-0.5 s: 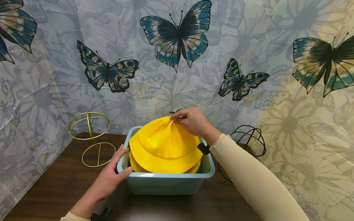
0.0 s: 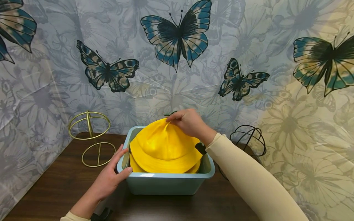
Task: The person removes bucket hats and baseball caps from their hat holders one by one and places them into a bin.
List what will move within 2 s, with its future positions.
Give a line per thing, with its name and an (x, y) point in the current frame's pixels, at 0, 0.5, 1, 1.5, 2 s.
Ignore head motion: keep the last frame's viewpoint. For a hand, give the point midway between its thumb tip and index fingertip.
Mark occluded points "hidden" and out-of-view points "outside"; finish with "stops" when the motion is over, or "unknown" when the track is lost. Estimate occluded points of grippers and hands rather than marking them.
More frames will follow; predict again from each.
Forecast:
right hand: (173, 122) (176, 127) (178, 127) (183, 127) (200, 136)

